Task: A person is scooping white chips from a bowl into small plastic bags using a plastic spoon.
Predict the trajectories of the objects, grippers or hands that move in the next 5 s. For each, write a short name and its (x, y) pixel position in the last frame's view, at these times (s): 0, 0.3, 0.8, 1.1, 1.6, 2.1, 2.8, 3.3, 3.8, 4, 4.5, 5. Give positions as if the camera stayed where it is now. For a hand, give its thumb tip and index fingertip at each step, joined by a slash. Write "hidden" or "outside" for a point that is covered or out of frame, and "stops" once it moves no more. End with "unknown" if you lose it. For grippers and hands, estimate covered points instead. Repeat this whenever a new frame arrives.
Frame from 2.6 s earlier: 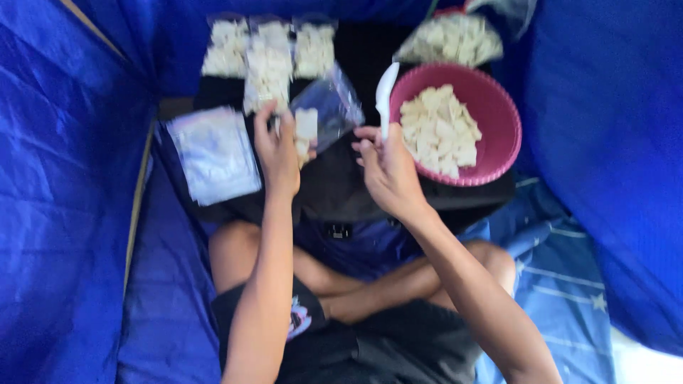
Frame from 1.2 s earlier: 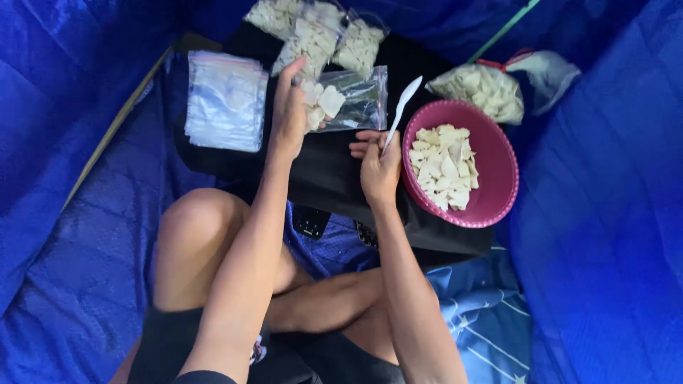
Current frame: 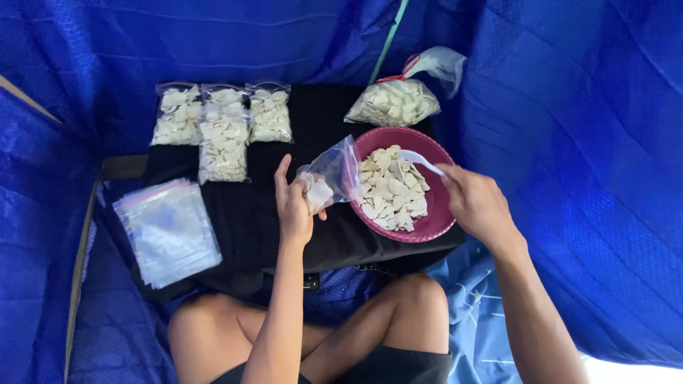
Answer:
white plastic spoon: (423, 161) (402, 171) (423, 177) (398, 177) (406, 178) (403, 181) (404, 202) (419, 179) (420, 174) (418, 175) (388, 171) (368, 152)
partly filled clear zip bag: (329, 179) (332, 183) (328, 184) (329, 184) (330, 186) (327, 187) (327, 185) (326, 182) (339, 190) (338, 190) (340, 189) (332, 172)
left hand: (301, 182)/(289, 156) (303, 184)/(287, 156) (298, 185)/(281, 159) (299, 185)/(282, 159) (299, 184)/(283, 158) (297, 191)/(281, 163) (299, 188)/(282, 161) (295, 186)/(279, 159) (319, 183)/(297, 158) (317, 182)/(296, 159) (315, 180)/(299, 159) (308, 176)/(291, 159)
right hand: (446, 176)/(437, 173) (428, 173)/(418, 175) (440, 188)/(440, 172) (394, 208)/(392, 190) (426, 187)/(425, 183) (426, 193)/(427, 193) (420, 209)/(410, 208) (450, 190)/(438, 192) (452, 184)/(439, 182) (451, 183)/(438, 179) (408, 172)/(415, 178) (395, 151)/(394, 156)

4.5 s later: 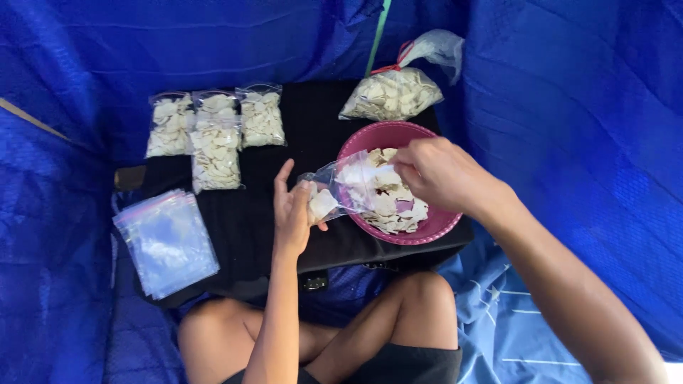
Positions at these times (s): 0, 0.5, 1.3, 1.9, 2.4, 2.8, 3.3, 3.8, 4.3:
white plastic spoon: (379, 171) (353, 153) (453, 183) (423, 184) (417, 177) (418, 175) (403, 178) (406, 169) (381, 156)
partly filled clear zip bag: (335, 191) (326, 173) (322, 183) (318, 181) (322, 184) (323, 184) (324, 183) stops
left hand: (306, 184)/(291, 162) (299, 180)/(285, 162) (299, 185)/(278, 166) stops
right hand: (399, 171)/(408, 177) (381, 151)/(382, 156) (484, 185)/(480, 183) (451, 197)/(451, 206) (442, 192)/(435, 191) (446, 183)/(439, 184) (430, 180)/(422, 183) (441, 175)/(424, 173) (415, 157)/(405, 161)

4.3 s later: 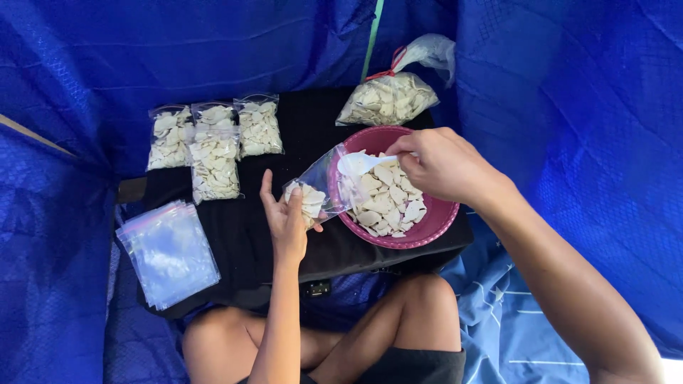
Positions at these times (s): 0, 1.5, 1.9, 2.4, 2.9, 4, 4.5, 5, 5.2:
white plastic spoon: (371, 161) (394, 180) (400, 173) (395, 177) (396, 157) (393, 160) (381, 176) (359, 168) (352, 171)
right hand: (403, 161)/(395, 165) (413, 179)/(405, 180) (422, 170)/(414, 170) (422, 174)/(410, 175) (423, 160)/(415, 154) (419, 160)/(407, 157) (399, 176)/(388, 173) (385, 167)/(376, 166) (375, 168)/(369, 169)

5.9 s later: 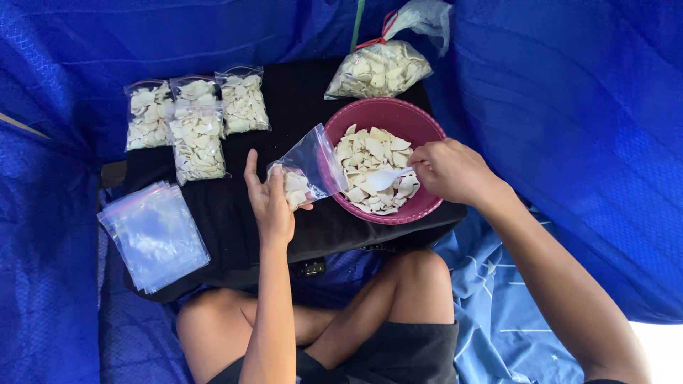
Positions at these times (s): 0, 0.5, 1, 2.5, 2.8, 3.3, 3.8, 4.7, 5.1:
white plastic spoon: (396, 174) (387, 177) (379, 176) (378, 137) (379, 138) (375, 133) (376, 140) (300, 142) (310, 129)
partly filled clear zip bag: (307, 172) (310, 172) (310, 172) (308, 169) (308, 170) (309, 172) (311, 172) (297, 163) (298, 159)
right hand: (420, 169)/(413, 170) (412, 174)/(405, 174) (402, 171)/(397, 174) (406, 140)/(396, 134) (408, 142)/(398, 134) (404, 135)/(395, 129) (399, 139)/(390, 135) (322, 122)/(330, 131) (332, 111)/(342, 118)

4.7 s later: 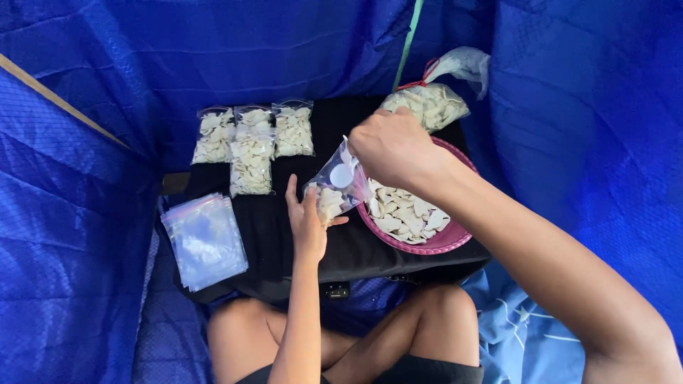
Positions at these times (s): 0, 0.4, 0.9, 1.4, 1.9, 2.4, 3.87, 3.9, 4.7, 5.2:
white plastic spoon: (346, 166) (358, 156) (385, 107) (314, 124) (359, 164) (361, 174) (345, 178) (347, 175) (441, 164) (425, 191)
partly filled clear zip bag: (337, 186) (338, 182) (326, 173) (306, 192) (302, 213) (295, 218) (302, 199) (303, 196) (346, 160) (349, 165)
left hand: (311, 188)/(292, 176) (308, 187)/(291, 177) (320, 199)/(291, 180) (331, 212)/(312, 187) (291, 222)/(283, 195) (274, 221)/(253, 201) (287, 189)/(262, 171) (286, 189)/(261, 169) (317, 150)/(327, 138) (322, 149)/(332, 138)
right hand: (368, 151)/(374, 160) (380, 142)/(388, 149) (378, 151)/(378, 163) (316, 177)/(333, 172) (331, 206)/(342, 211) (323, 220)/(342, 213) (340, 205)/(341, 203) (342, 204)/(341, 202) (475, 172)/(480, 188) (437, 186)/(437, 192)

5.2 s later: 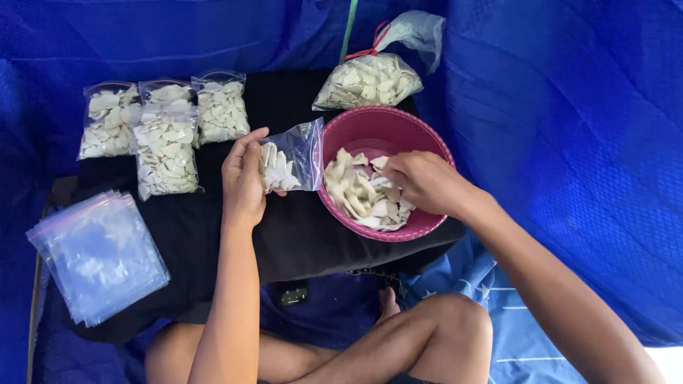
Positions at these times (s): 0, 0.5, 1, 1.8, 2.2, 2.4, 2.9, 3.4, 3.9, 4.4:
white plastic spoon: (381, 181) (396, 178) (373, 172) (371, 141) (358, 151) (355, 150) (325, 118) (397, 149) (380, 185) (381, 172)
left hand: (254, 142)/(265, 128) (257, 141)/(267, 128) (265, 145)/(267, 131) (272, 147)/(268, 131) (273, 147)/(270, 132) (272, 145)/(270, 129) (264, 141)/(248, 127) (250, 137)/(241, 124) (256, 142)/(244, 124) (258, 142)/(244, 123)
right hand: (393, 174)/(393, 181) (424, 173)/(424, 179) (391, 170)/(389, 175) (409, 136)/(402, 139) (390, 142)/(388, 151) (387, 141)/(384, 150) (358, 109)/(363, 119) (426, 139)/(425, 143) (393, 179)/(392, 189) (411, 167)/(405, 174)

